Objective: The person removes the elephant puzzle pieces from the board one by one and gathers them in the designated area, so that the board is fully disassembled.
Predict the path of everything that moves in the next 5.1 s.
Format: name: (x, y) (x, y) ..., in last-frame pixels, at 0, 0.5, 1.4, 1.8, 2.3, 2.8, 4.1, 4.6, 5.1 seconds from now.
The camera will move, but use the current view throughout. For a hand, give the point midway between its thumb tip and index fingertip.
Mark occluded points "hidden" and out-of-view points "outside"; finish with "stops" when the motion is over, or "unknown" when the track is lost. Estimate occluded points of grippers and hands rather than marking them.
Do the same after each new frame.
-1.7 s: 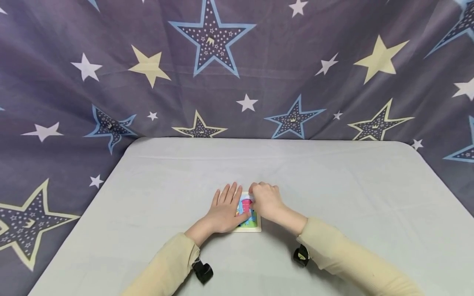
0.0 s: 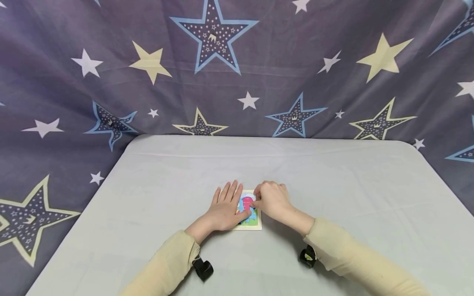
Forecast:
right hand: (248, 199) (248, 199) (249, 202) (248, 200) (249, 199) (250, 199) (247, 199) (247, 195) (250, 190)

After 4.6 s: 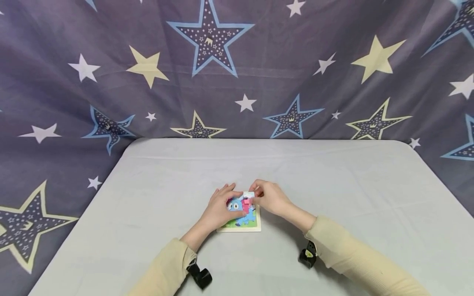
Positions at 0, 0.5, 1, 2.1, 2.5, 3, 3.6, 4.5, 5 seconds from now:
white and pink corner puzzle piece: (249, 197) (251, 195) (258, 192) (276, 182) (282, 180) (284, 179) (286, 179) stops
right hand: (246, 197) (249, 192) (255, 189) (275, 179) (281, 177) (282, 176) stops

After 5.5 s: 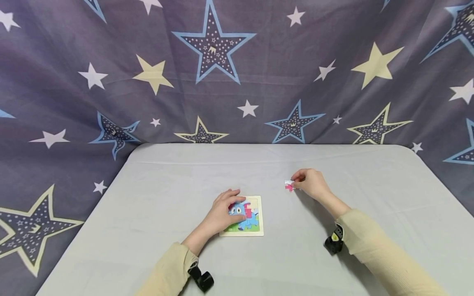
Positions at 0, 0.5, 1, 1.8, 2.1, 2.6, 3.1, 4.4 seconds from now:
right hand: (287, 182) (288, 181) (283, 184) (258, 203) (252, 209) (248, 213) stops

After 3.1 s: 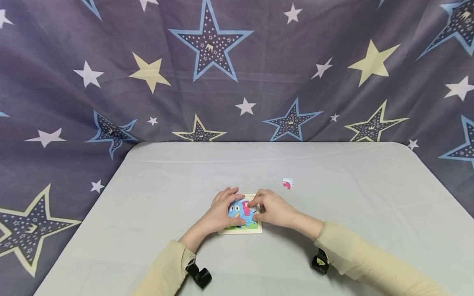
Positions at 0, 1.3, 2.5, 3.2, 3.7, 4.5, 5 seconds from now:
pink and blue edge puzzle piece: (251, 211) (252, 211) (252, 210) (256, 207) (272, 200) (290, 198) (292, 198)
right hand: (246, 212) (246, 212) (246, 210) (250, 204) (268, 196) (286, 195) (288, 196)

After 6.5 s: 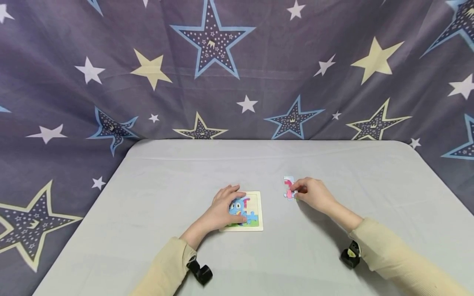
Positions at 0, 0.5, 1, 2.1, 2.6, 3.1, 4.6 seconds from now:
right hand: (288, 193) (288, 193) (278, 195) (249, 217) stops

